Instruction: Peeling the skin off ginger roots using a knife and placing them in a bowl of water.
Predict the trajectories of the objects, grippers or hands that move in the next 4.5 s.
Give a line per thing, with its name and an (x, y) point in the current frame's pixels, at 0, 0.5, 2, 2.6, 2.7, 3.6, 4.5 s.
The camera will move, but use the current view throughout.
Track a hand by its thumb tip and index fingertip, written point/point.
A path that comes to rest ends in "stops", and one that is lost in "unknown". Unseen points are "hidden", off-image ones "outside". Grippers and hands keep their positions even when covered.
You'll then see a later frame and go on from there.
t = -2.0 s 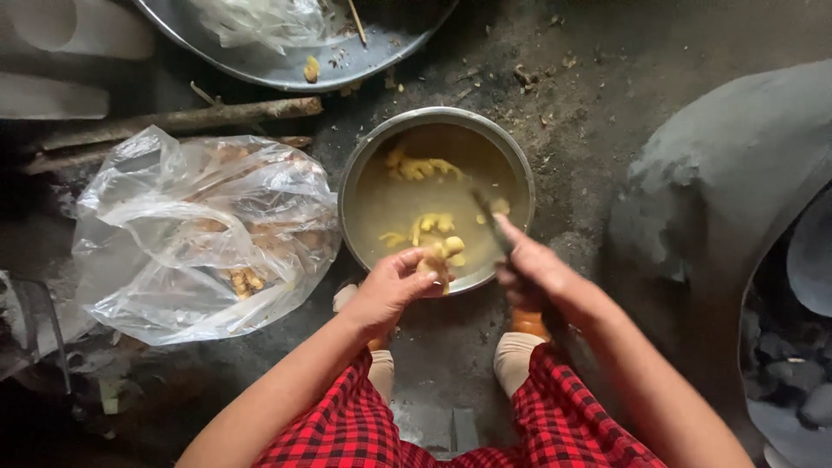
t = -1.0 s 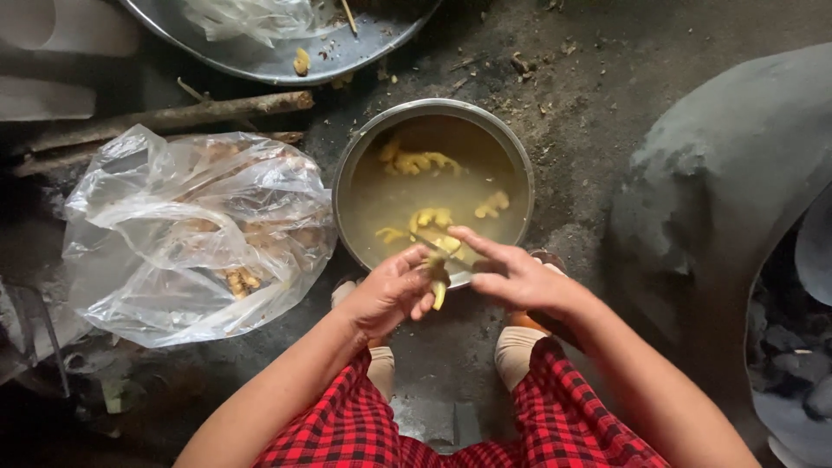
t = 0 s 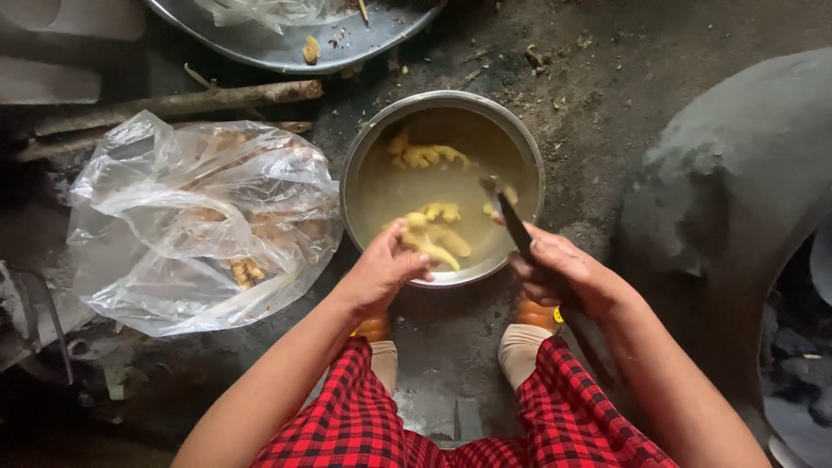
long dark knife: (543, 273) (510, 312) (510, 304) (542, 268) (528, 297) (531, 267) (536, 268)
knobby branched ginger piece: (426, 241) (430, 231) (430, 234) (435, 243) (426, 236) (409, 208) (403, 188)
left hand: (430, 258)/(427, 223) (440, 242)/(433, 230) (414, 231)/(436, 255) (430, 259)/(448, 268) (428, 255)/(446, 252) (404, 218)/(418, 228) (430, 235)/(433, 235)
right hand: (532, 244)/(493, 220) (474, 268)/(470, 218) (476, 278)/(453, 231) (517, 236)/(504, 186) (484, 278)/(476, 217) (500, 220)/(490, 198) (506, 225)/(492, 204)

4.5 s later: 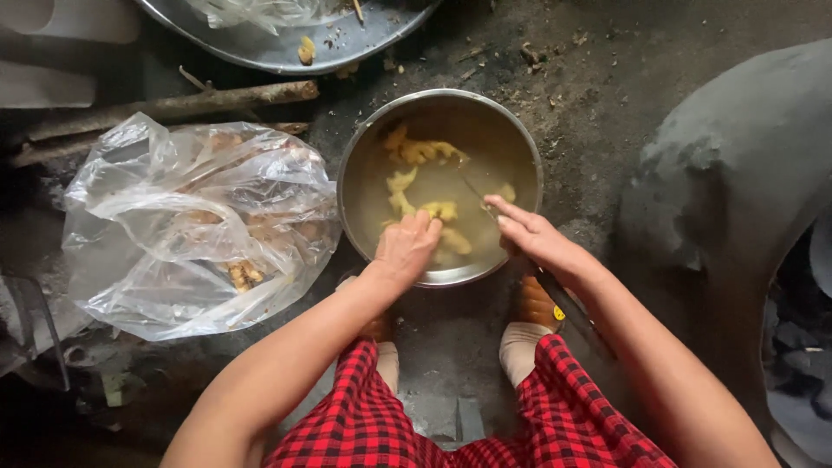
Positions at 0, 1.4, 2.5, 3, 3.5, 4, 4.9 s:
long dark knife: (533, 264) (518, 258) (538, 258) (521, 289) (508, 324) (508, 326) (522, 282)
long forked ginger piece: (450, 238) (412, 244) (433, 264) (434, 275) (436, 269) (434, 266) (418, 261)
left hand: (427, 233)/(431, 233) (417, 257)/(414, 239) (427, 295)/(419, 268) (433, 313)/(435, 267) (437, 300)/(430, 272) (434, 290)/(429, 267) (428, 281)/(411, 264)
right hand: (502, 222)/(489, 200) (499, 197)/(480, 231) (515, 193)/(500, 236) (485, 259)/(462, 236) (486, 274)/(475, 261) (464, 300)/(453, 249) (490, 247)/(473, 206)

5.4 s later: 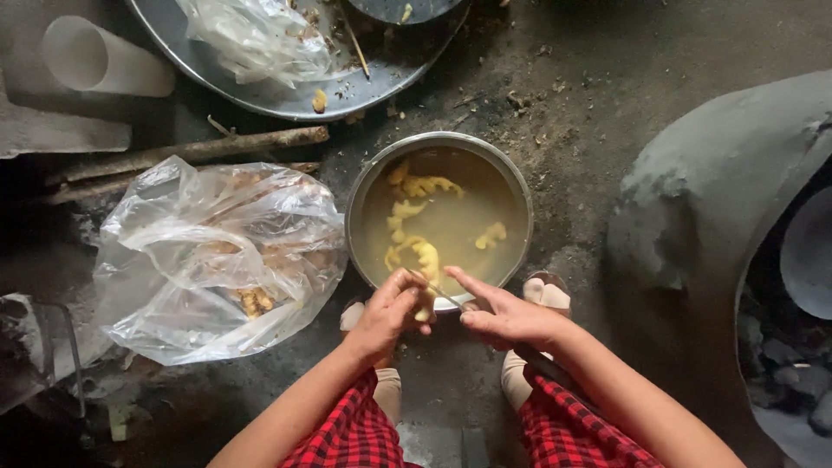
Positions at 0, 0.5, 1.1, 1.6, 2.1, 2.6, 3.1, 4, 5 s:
long dark knife: (504, 338) (507, 319) (491, 334) (539, 318) (542, 300) (525, 319) (518, 320) (525, 289) (479, 335)
long forked ginger piece: (426, 286) (433, 304) (430, 289) (433, 305) (433, 311) (430, 301) (432, 293) (422, 307) (399, 299)
left hand: (418, 289)/(427, 285) (415, 290)/(444, 288) (427, 295)/(434, 290) (436, 317)/(440, 296) (435, 327)/(441, 299) (433, 323)/(430, 286) (430, 318)/(426, 282) (421, 304)/(437, 299) (399, 292)/(408, 297)
right hand: (467, 313)/(453, 269) (486, 299)/(455, 260) (463, 326)/(454, 265) (508, 291)/(489, 238) (511, 257)/(485, 240) (482, 287)/(471, 255) (479, 289)/(463, 259) (504, 259)/(482, 276) (444, 302)/(439, 249)

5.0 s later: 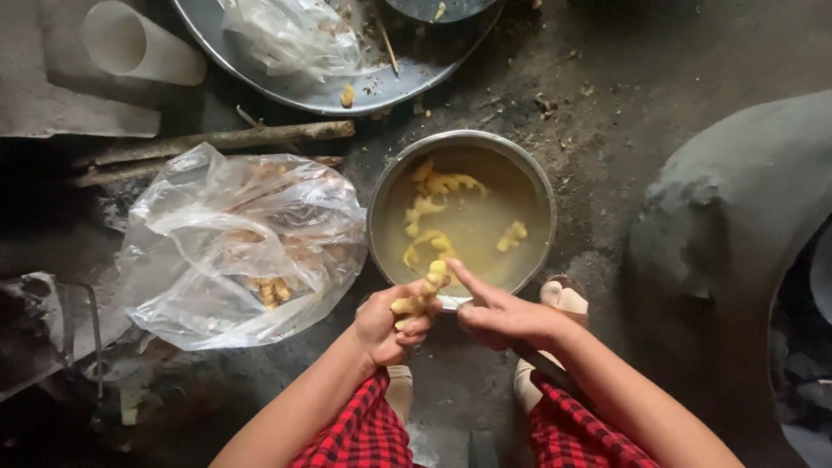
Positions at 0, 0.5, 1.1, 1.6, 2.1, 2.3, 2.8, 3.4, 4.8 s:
long dark knife: (501, 335) (500, 322) (532, 303) (510, 335) (540, 323) (534, 315) (535, 304) (535, 300) (549, 312)
long forked ginger piece: (421, 295) (427, 296) (428, 288) (447, 288) (450, 298) (452, 295) (435, 276) (435, 261) (445, 268)
left hand: (421, 288)/(430, 294) (434, 294)/(430, 299) (428, 271)/(450, 268) (435, 311)/(458, 293) (443, 308)/(469, 293) (442, 315)/(461, 302) (444, 286)/(424, 238) (429, 276)/(427, 254) (422, 271)/(442, 258)
right hand: (467, 300)/(462, 247) (454, 319)/(442, 268) (498, 282)/(482, 237) (471, 329)/(465, 258) (498, 306)/(473, 255) (495, 298)/(471, 264) (509, 274)/(487, 240) (501, 257)/(487, 222) (525, 285)/(510, 240)

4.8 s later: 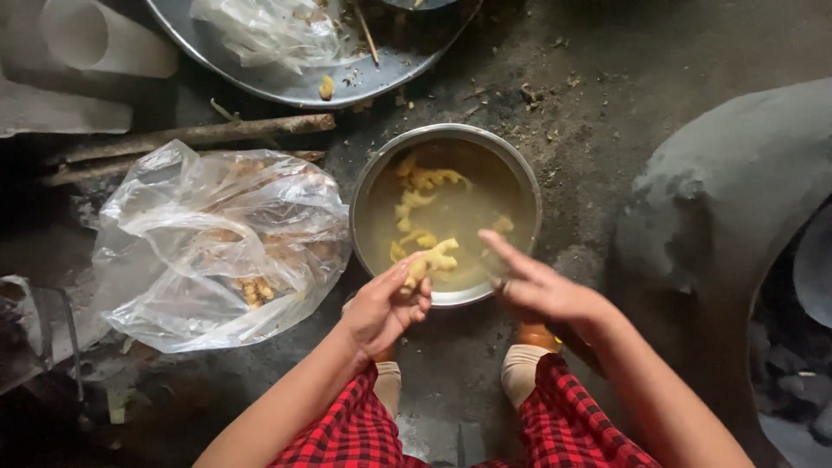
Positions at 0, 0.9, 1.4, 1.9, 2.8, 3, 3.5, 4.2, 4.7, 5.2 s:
long dark knife: (536, 306) (518, 301) (500, 317) (514, 329) (504, 330) (508, 312) (502, 318) (512, 327) (524, 330) (548, 295)
long forked ginger piece: (430, 263) (436, 280) (439, 284) (438, 288) (437, 272) (435, 270) (444, 268) (443, 268) (442, 282) (435, 279)
left hand: (407, 266)/(428, 252) (421, 279)/(434, 267) (406, 289)/(444, 285) (434, 311)/(437, 288) (437, 283)/(449, 284) (441, 281)/(446, 268) (439, 284)/(441, 274) (427, 279)/(433, 269) (427, 280)/(426, 285) (421, 280)/(416, 283)
right hand: (512, 279)/(497, 233) (485, 272)/(471, 235) (468, 310)/(464, 255) (481, 298)/(464, 266) (477, 312)/(452, 262) (489, 294)/(464, 243) (474, 293)/(447, 250) (474, 292)/(456, 254) (488, 301)/(462, 251) (517, 254)/(504, 218)

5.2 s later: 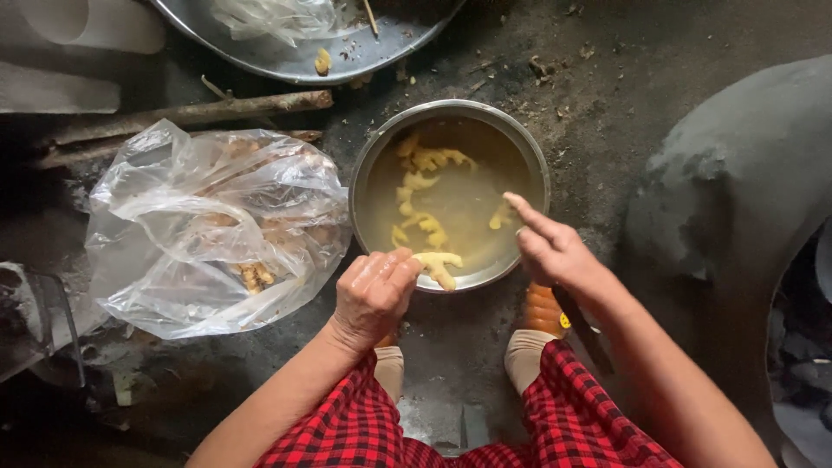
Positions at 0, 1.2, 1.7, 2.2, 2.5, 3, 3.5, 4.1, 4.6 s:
long dark knife: (553, 279) (504, 252) (512, 301) (506, 308) (545, 267) (492, 319) (524, 313) (533, 298) (498, 323)
long forked ginger piece: (435, 264) (404, 252) (434, 254) (442, 252) (433, 264) (435, 252) (426, 257) (437, 255) (441, 244)
left hand: (422, 265)/(416, 268) (402, 262)/(409, 259) (423, 267)/(433, 265) (434, 281)/(435, 260) (425, 284)/(428, 260) (421, 278)/(426, 250) (411, 262)/(424, 249) (427, 277)/(436, 262) (431, 269)/(440, 248)
right hand: (521, 237)/(507, 201) (457, 238)/(457, 196) (458, 270)/(443, 240) (469, 274)/(455, 241) (522, 233)/(505, 208) (464, 280)/(451, 247) (476, 283)/(463, 235) (495, 249)/(475, 225) (460, 298)/(442, 270)

